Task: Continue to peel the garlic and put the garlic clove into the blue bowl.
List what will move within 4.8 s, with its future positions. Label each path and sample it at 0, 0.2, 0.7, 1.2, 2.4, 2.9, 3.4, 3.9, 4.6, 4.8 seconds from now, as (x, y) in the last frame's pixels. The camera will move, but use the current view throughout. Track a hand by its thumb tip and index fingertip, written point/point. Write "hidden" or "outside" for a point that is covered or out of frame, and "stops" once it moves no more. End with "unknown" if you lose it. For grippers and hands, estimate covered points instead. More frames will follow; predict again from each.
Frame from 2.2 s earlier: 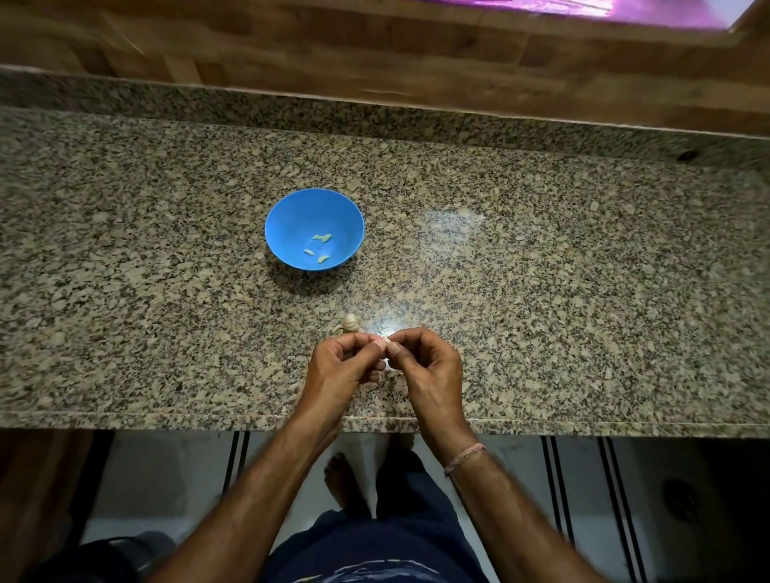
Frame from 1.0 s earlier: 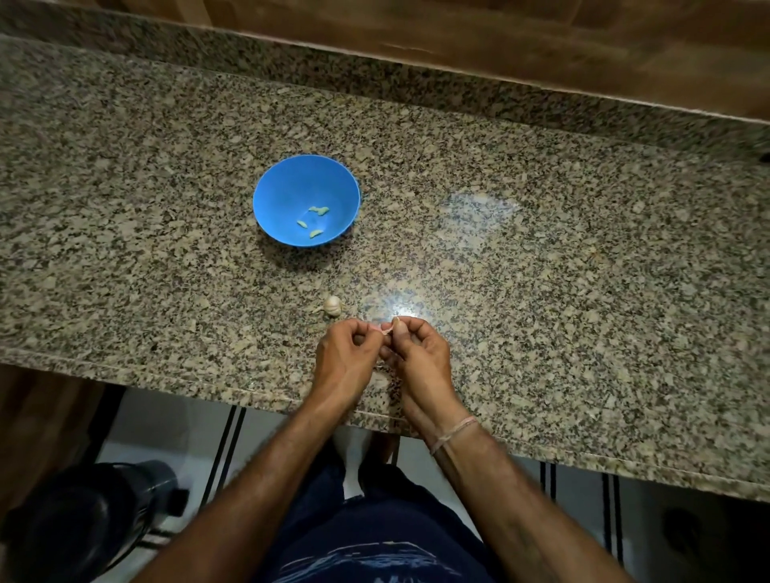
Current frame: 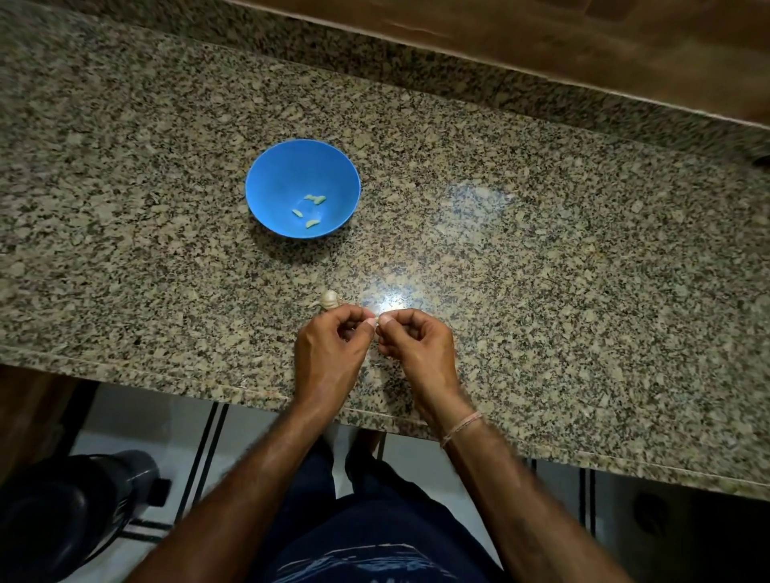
left hand: (370, 319)/(369, 316) (368, 319)/(363, 320) (364, 328)/(364, 326) (372, 332)/(372, 333) (377, 323)/(375, 330) (379, 325)/(383, 339) (377, 330)/(383, 337) (369, 329)/(383, 345) (370, 319)/(384, 338) (374, 318)/(384, 330)
right hand: (385, 320)/(383, 320) (374, 325)/(376, 321) (381, 331)/(376, 321) (393, 339)/(386, 333) (391, 327)/(391, 338) (391, 327)/(392, 337) (393, 331)/(390, 338) (385, 338)/(387, 338) (387, 335)/(388, 335) (388, 331)/(389, 333)

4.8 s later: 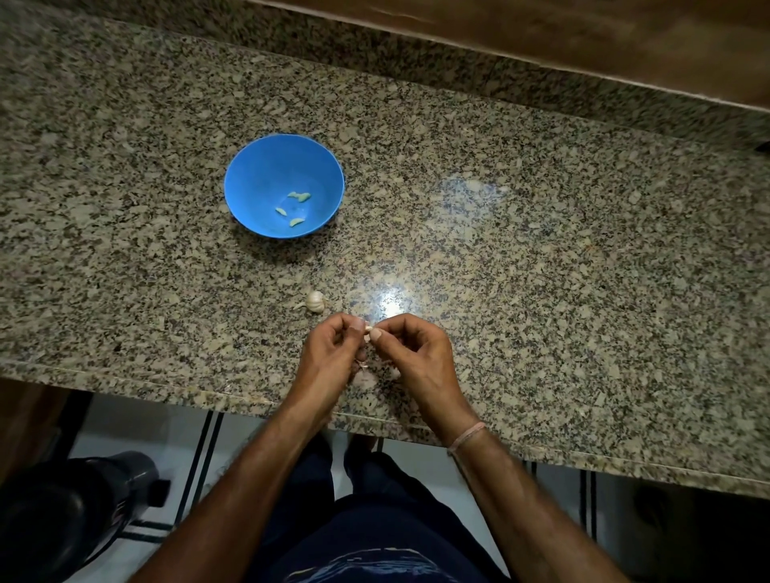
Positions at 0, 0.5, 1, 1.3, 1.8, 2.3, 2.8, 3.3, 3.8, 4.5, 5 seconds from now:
garlic clove: (368, 328) (353, 320) (359, 322) (362, 324) (373, 324) (375, 321) (370, 323) (369, 316) (373, 318) (384, 319) (382, 320)
left hand: (360, 319)/(371, 331) (345, 314)/(359, 328) (352, 311)/(361, 331) (356, 320)/(363, 327) (367, 323)/(369, 324) (371, 313)/(370, 317) (362, 312)/(366, 325) (367, 311)/(367, 325) (364, 309)/(367, 317) (377, 315)/(377, 311) (375, 313)/(375, 316)
right hand: (374, 332)/(376, 334) (373, 332)/(376, 337) (367, 325)/(366, 321) (370, 326)/(370, 320) (380, 328)/(376, 325) (384, 322)/(381, 320) (379, 326)/(377, 319) (394, 316)/(389, 325) (395, 322)/(391, 309) (391, 322)/(392, 317) (388, 327)/(388, 321)

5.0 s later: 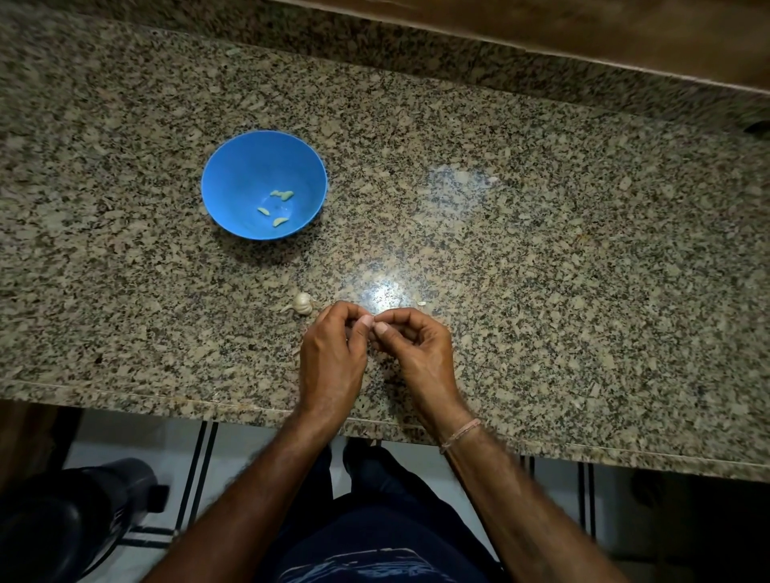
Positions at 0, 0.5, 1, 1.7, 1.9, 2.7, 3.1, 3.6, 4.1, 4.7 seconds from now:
left hand: (364, 314)/(364, 317) (351, 324)/(359, 312) (369, 325)/(370, 315) (352, 316)/(355, 312) (365, 330)/(368, 319) (355, 302)/(362, 295) (372, 312)/(374, 309) (357, 305)/(359, 311) (366, 309)/(371, 302) (373, 316)/(370, 315)
right hand: (378, 328)/(378, 321) (384, 324)/(386, 313) (379, 324)/(385, 310) (370, 322)/(378, 311) (372, 328)/(382, 317) (382, 318)/(384, 305) (377, 326)/(383, 311) (379, 328)/(385, 317) (387, 327)/(390, 317) (375, 329)/(377, 314)

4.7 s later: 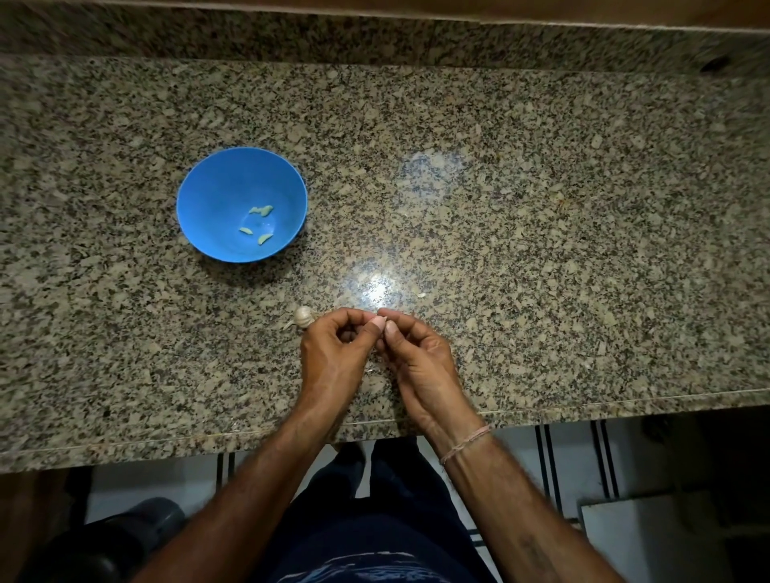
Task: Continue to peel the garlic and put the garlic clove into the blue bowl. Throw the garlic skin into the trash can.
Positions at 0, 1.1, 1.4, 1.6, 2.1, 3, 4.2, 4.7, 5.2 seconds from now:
garlic clove: (384, 321) (362, 327) (288, 333) (290, 335) (290, 335) (290, 335) hidden hidden hidden
garlic skin scraps: hidden (355, 350) (355, 350) (355, 350) (359, 341) (351, 358) outside outside outside
left hand: (378, 318)/(375, 317) (352, 322)/(354, 332) (289, 341)/(284, 330) (357, 359)/(343, 335) (354, 336)/(353, 341) (348, 354)/(345, 360) outside outside outside
right hand: (382, 330)/(381, 315) (373, 323)/(374, 321) (389, 334)/(386, 315) (412, 338)/(410, 314) (412, 315)/(407, 289) (368, 325)/(368, 328) outside outside outside

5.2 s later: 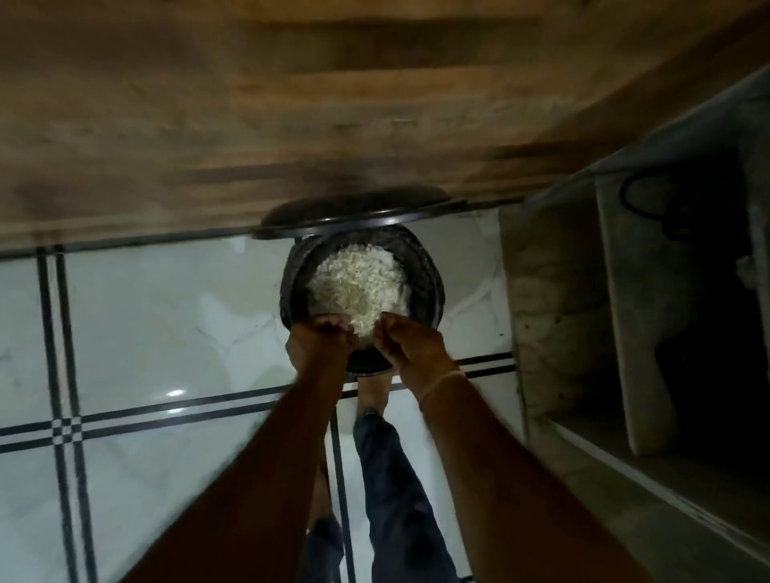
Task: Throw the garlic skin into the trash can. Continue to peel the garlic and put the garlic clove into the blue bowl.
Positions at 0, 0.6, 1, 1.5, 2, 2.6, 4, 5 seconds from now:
garlic skin scraps: (359, 328) (370, 311) hidden hidden hidden hidden hidden hidden
left hand: (346, 327)/(346, 325) (370, 305)/(367, 296) (434, 329)/(414, 310) unknown
right hand: (385, 337)/(382, 326) (379, 310)/(371, 309) (415, 343)/(393, 344) unknown

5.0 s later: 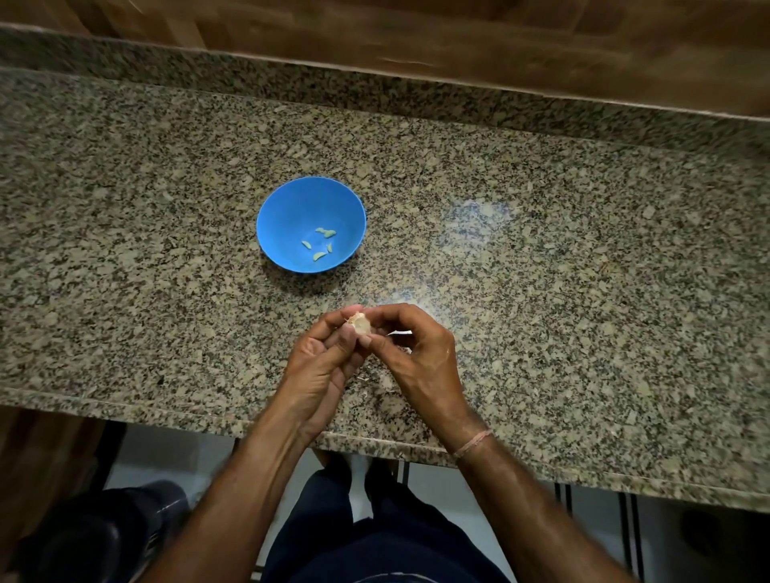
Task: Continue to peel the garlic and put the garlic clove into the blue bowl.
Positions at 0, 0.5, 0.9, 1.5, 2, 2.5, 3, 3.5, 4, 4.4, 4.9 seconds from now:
small garlic bulb: (360, 323) (365, 328) (361, 335) (362, 345) (355, 317) stops
garlic clove: hidden hidden hidden (369, 346) (385, 356) (383, 363) (381, 359) (374, 360) (379, 355) (377, 348) (377, 346)
left hand: (362, 327)/(364, 309) (366, 335)/(373, 307) (364, 336)/(369, 315) (362, 340)/(370, 330) (370, 334)/(351, 301) (360, 362)/(339, 350) (362, 364)/(341, 353) (369, 352)/(368, 362) (373, 346)/(373, 362) (371, 343)/(378, 345) (375, 341)/(378, 357)
right hand: (366, 332)/(371, 317) (377, 326)/(377, 322) (371, 332)/(375, 327) (363, 337)/(369, 337) (386, 356)/(388, 355) (386, 363)/(384, 365) (386, 357)/(383, 360) (377, 367)/(380, 364) (384, 351)/(375, 378) (382, 346)/(377, 374) (386, 345)/(388, 369)

